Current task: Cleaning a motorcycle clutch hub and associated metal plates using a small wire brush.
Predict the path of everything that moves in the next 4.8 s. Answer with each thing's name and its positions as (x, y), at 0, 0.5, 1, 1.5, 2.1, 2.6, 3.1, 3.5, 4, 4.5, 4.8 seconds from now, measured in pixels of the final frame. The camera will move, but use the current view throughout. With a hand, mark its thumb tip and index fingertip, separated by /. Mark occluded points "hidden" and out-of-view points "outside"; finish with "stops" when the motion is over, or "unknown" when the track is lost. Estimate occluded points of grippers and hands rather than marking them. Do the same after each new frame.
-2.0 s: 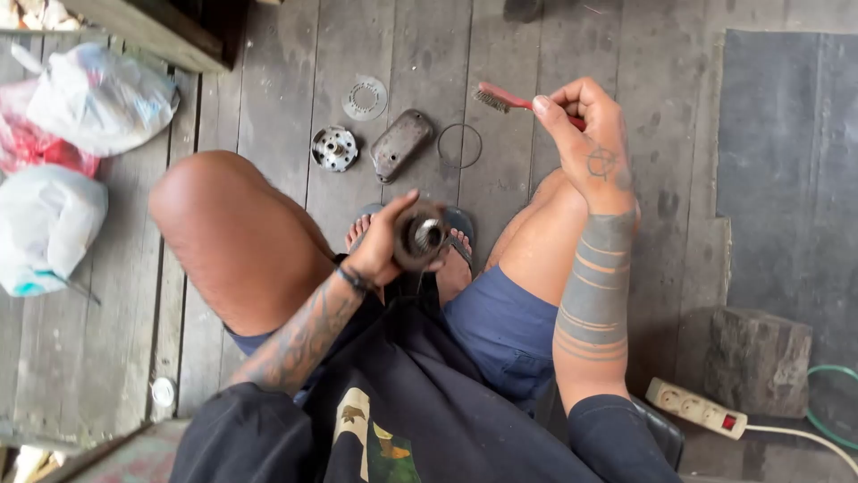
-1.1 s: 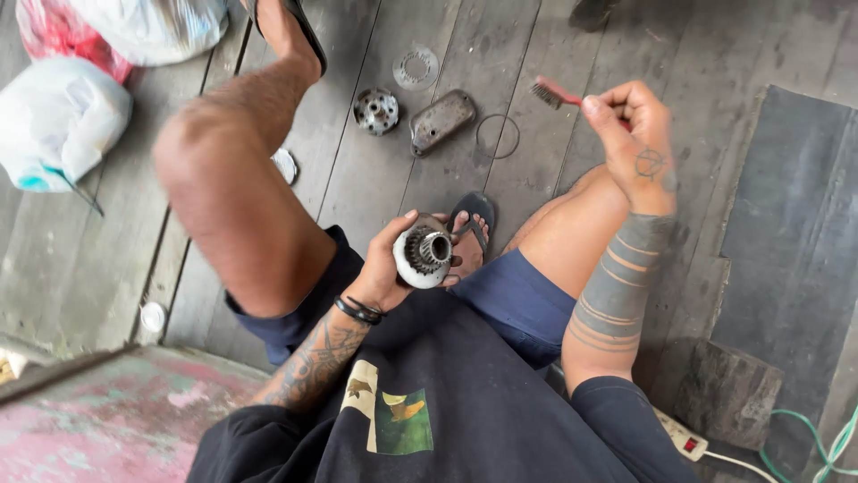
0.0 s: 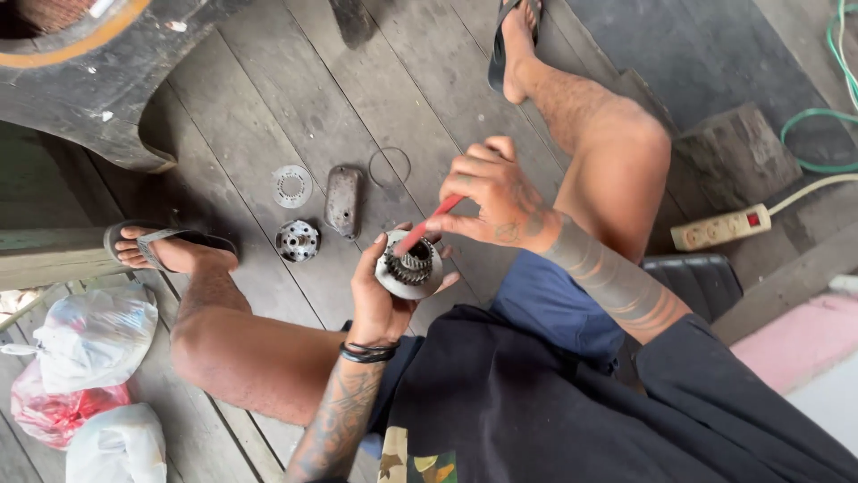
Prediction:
metal clutch gear hub with disc: (410, 264) (349, 171) (251, 179) (276, 166) (287, 172) (306, 176) (306, 174) (304, 174) (304, 175) (286, 188) (294, 190)
small red wire brush: (434, 219) (426, 44) (402, 55) (332, 139) (346, 157) (361, 151) (350, 174) (357, 159) (359, 165) (359, 180) (358, 187)
left hand: (379, 234)/(408, 224) (313, 146)/(359, 112) (177, 188)/(229, 114) (235, 157)/(251, 116) (274, 159)/(261, 125) (290, 160)/(285, 124) (288, 158)/(286, 124) (286, 165)/(284, 125) (289, 175)/(284, 122) (281, 219)/(273, 134) (294, 226)/(289, 139)
right hand: (422, 226)/(448, 207) (414, 46)/(449, 29) (412, 44)/(425, 31) (331, 136)/(358, 121) (358, 153)/(363, 155) (369, 143)/(375, 143) (364, 166)/(374, 173) (373, 142)/(366, 145) (370, 142)/(355, 145) (363, 155)/(388, 174) (364, 163)/(380, 187)

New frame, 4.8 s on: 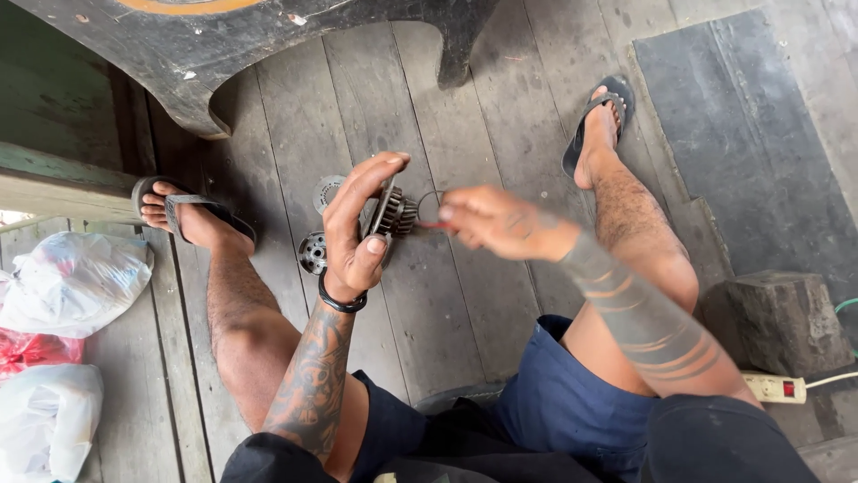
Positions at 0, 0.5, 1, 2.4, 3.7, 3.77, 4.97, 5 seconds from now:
metal clutch gear hub with disc: (390, 211) (383, 211) (377, 197) (398, 210) (394, 198) (392, 194) (381, 208) (379, 206)
small red wire brush: (434, 225) (434, 218) (429, 203) (445, 179) (446, 186) (432, 198) (440, 199) (439, 199)
left hand: (381, 244)/(401, 163) (367, 240)/(389, 158) (357, 202)/(374, 146) (380, 187)/(393, 160) (413, 213)/(380, 143) (409, 212)/(382, 141) (409, 228)/(367, 150) (399, 224)/(363, 147)
right hand: (449, 206)/(455, 233) (448, 200)/(436, 214) (445, 196)/(445, 196) (431, 178)/(454, 171) (457, 175)/(489, 190) (443, 194)/(470, 207) (448, 198)/(454, 193) (444, 203)/(450, 198)

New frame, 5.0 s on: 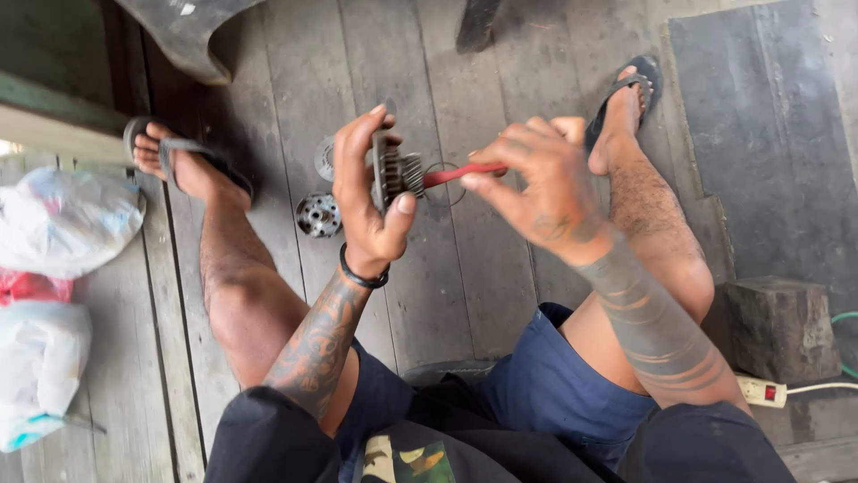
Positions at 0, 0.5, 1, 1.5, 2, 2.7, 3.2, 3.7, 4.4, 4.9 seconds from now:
metal clutch gear hub with disc: (395, 174) (399, 170) (423, 177) (425, 190) (424, 193) (431, 184) (436, 193) (442, 204) (444, 209) (448, 209)
small red wire brush: (459, 172) (466, 157) (475, 169) (476, 154) (485, 179) (478, 188) (476, 188) (465, 180) (486, 151) (478, 157)
left hand: (417, 195)/(382, 107) (353, 163)/(396, 104) (388, 182)/(439, 122) (371, 164)/(450, 133) (390, 187)/(452, 142) (409, 171)/(447, 138) (424, 164)/(454, 152) (387, 151)/(474, 168) (377, 149)/(484, 175) (376, 146)/(488, 176)
right hand: (463, 177)/(469, 172) (467, 158)/(479, 147) (483, 172)/(487, 162) (491, 156)/(497, 146) (499, 185)/(495, 165) (485, 189)/(496, 176) (478, 185)/(489, 175) (472, 178)/(482, 169) (491, 152)/(506, 141) (486, 157)/(498, 152)

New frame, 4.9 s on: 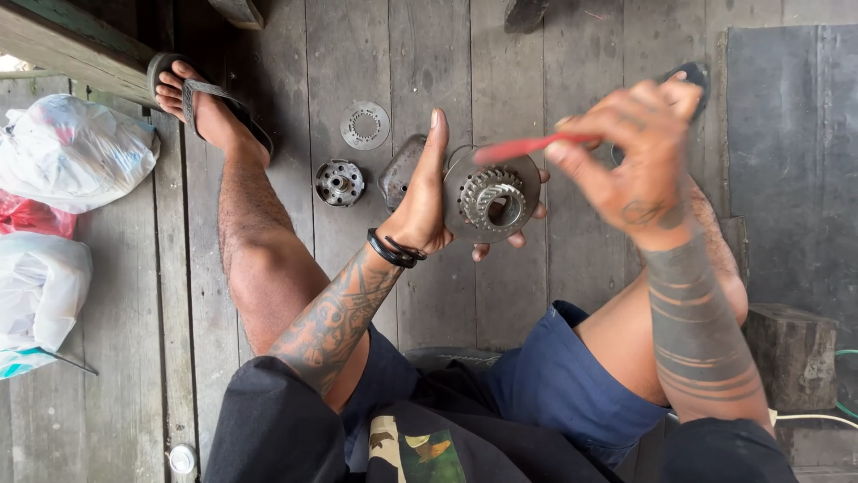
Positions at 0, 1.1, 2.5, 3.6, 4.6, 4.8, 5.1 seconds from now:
metal clutch gear hub with disc: (492, 195) (488, 191) (446, 149) (455, 156) (442, 153) stops
small red wire brush: (534, 145) (543, 141) (501, 169) (518, 173) (486, 181) (497, 162) (484, 180)
left hand: (431, 117)/(536, 167) (433, 119)/(532, 163) (379, 118)/(450, 91) (405, 120)/(473, 100) (385, 128)/(445, 104) (384, 131)/(443, 107) (376, 132)/(428, 107)
right hand: (542, 146)/(555, 143) (550, 143)/(564, 138) (516, 172)/(520, 161) (534, 173)/(538, 162) (504, 180)/(510, 168) (513, 163)/(527, 153) (502, 178)/(508, 165)

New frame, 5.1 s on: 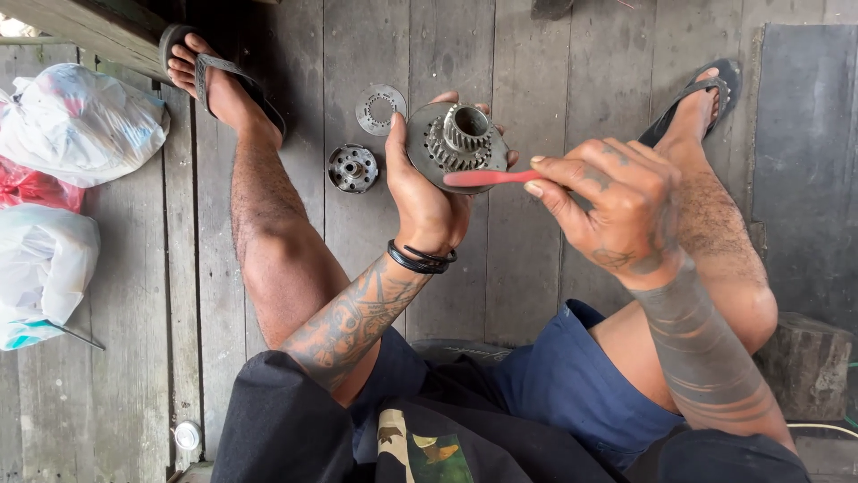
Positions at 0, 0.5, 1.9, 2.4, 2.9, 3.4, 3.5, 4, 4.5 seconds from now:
metal clutch gear hub with disc: (457, 144) (448, 140) (453, 142) (462, 144) (477, 156) (492, 157) (489, 158) (506, 196) (506, 210)
small red wire brush: (508, 177) (518, 163) (518, 173) (541, 163) (607, 131) (566, 179) (594, 147) (583, 157) (544, 177)
left hand: (395, 120)/(450, 95) (387, 127)/(433, 99) (391, 127)/(439, 98) (402, 124)/(474, 110) (427, 113)/(498, 109) (439, 107)/(525, 100) (440, 108)/(524, 99) (463, 127)/(547, 149) (488, 125)/(539, 169)
right hand: (528, 176)/(535, 162) (536, 162)/(548, 151) (538, 174)/(548, 163) (558, 165)/(569, 147) (627, 136)/(643, 123) (587, 180)/(594, 168) (608, 148)/(620, 140) (607, 162)/(600, 152) (558, 178)/(559, 177)

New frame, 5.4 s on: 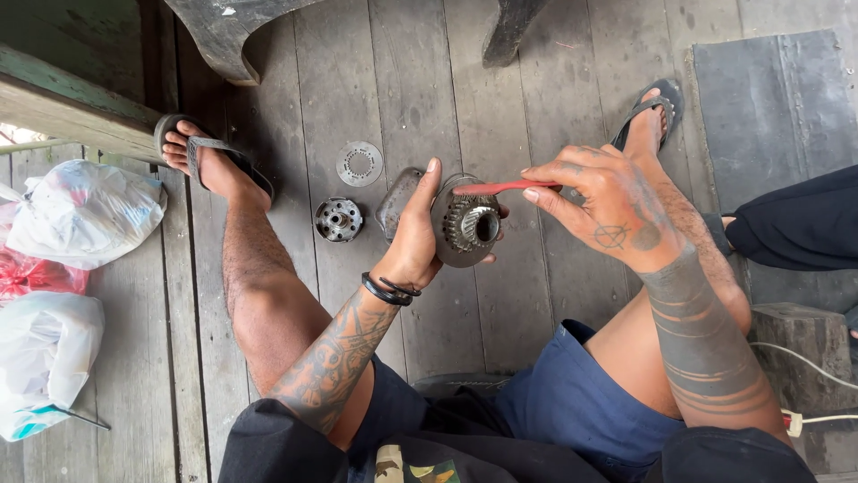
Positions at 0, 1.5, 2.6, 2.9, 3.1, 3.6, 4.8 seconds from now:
small red wire brush: (509, 185) (518, 180) (518, 176) (514, 183) (517, 174) (526, 173) (509, 166)
left hand: (430, 161)/(493, 187) (425, 161)/(494, 189) (427, 158)/(484, 178) (430, 160)/(488, 175) (431, 160)/(487, 169) (424, 162)/(487, 165) (409, 153)/(494, 173)
right hand: (525, 189)/(524, 185) (531, 182)/(532, 175) (532, 177)/(530, 176) (528, 183)/(526, 179) (534, 175)/(531, 170) (542, 175)/(539, 165) (522, 165)/(523, 158)

